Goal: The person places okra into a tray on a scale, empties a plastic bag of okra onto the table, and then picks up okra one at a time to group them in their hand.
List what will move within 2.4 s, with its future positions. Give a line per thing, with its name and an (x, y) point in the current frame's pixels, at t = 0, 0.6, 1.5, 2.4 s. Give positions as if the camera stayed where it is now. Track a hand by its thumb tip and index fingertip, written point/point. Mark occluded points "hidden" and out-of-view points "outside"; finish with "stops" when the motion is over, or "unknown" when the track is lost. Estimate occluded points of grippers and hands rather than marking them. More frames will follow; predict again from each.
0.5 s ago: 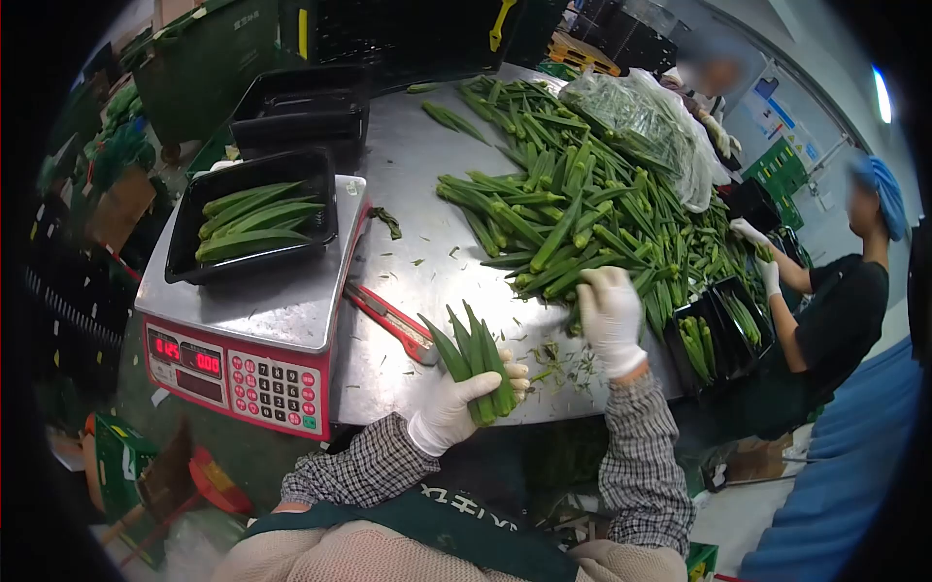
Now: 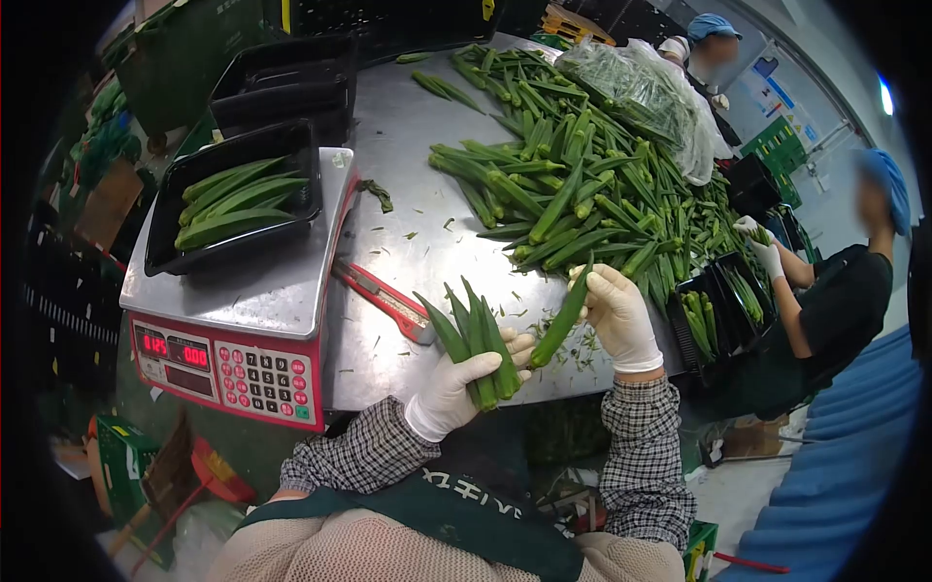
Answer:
green okra pod: (562, 320) (512, 328) (511, 333) (496, 342)
green okra pod: (556, 204) (555, 202) (558, 311) (518, 342)
left hand: (496, 356)/(514, 332) (498, 359)/(518, 330) (496, 363)/(520, 330) (498, 377)/(520, 346)
right hand: (592, 271)/(575, 273) (533, 252)/(539, 236) (576, 361)/(563, 285) (505, 408)/(509, 360)

